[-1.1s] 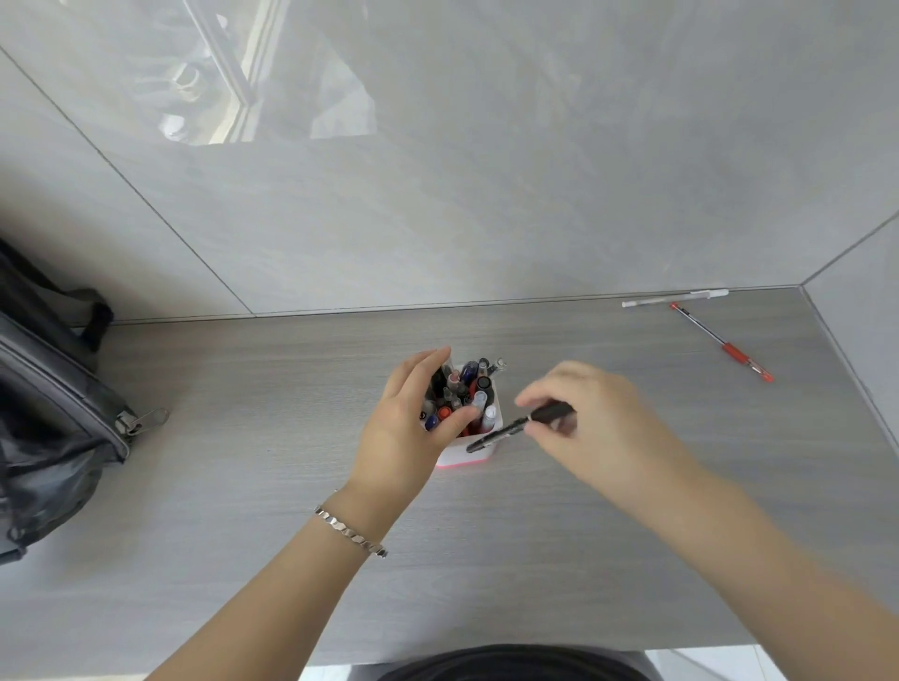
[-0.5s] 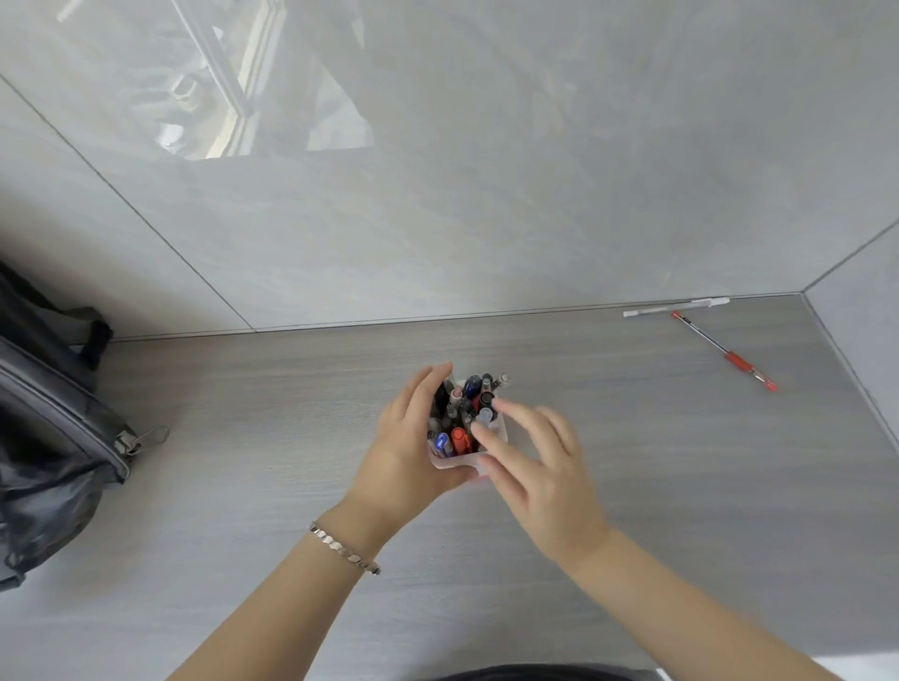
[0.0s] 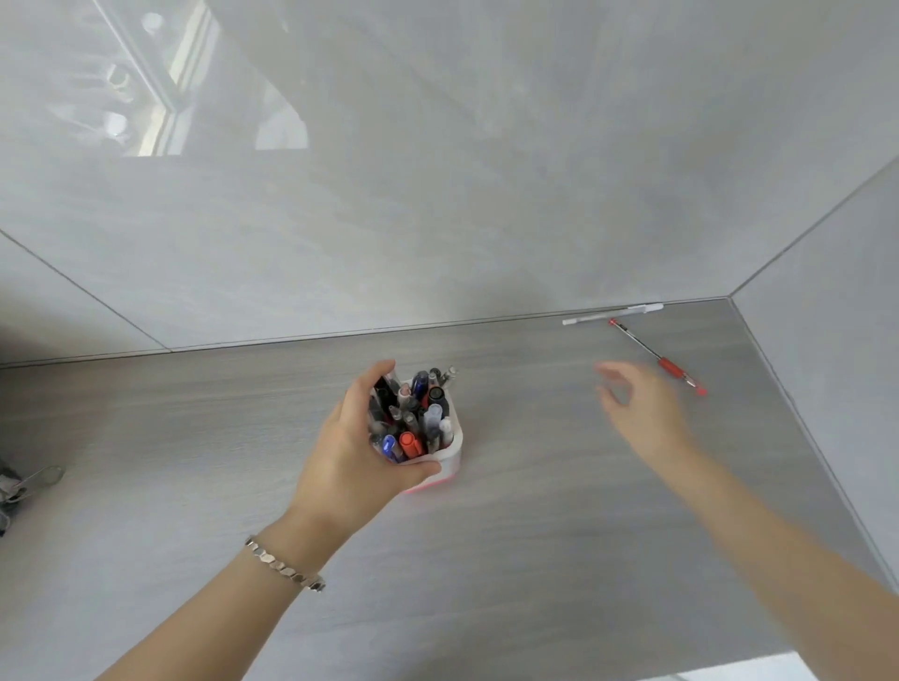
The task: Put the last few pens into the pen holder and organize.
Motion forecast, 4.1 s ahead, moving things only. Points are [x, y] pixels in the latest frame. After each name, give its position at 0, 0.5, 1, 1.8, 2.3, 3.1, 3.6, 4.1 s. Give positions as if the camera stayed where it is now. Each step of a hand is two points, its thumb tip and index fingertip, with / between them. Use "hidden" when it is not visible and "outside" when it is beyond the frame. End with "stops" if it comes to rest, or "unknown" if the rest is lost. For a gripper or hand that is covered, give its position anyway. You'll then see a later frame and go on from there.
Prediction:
red pen with clear barrel: [657, 357] [634, 318] [612, 343] [379, 417] [360, 412] [424, 437] [393, 474] [403, 461]
white pen: [614, 315] [614, 315] [596, 339] [409, 407] hidden hidden hidden hidden
left hand: [441, 472]/[407, 370] [490, 411]/[464, 305] [460, 445]/[434, 343] [407, 492]/[371, 390] [412, 484]/[371, 389] [409, 489]/[361, 392] [430, 480]/[380, 412] [421, 478]/[375, 404]
right hand: [601, 389]/[594, 368] [645, 334]/[638, 321] [615, 359]/[619, 358] [419, 413]/[421, 415] [377, 416]/[396, 380] [432, 403]/[423, 398] [404, 422]/[408, 400] [422, 436]/[408, 424]

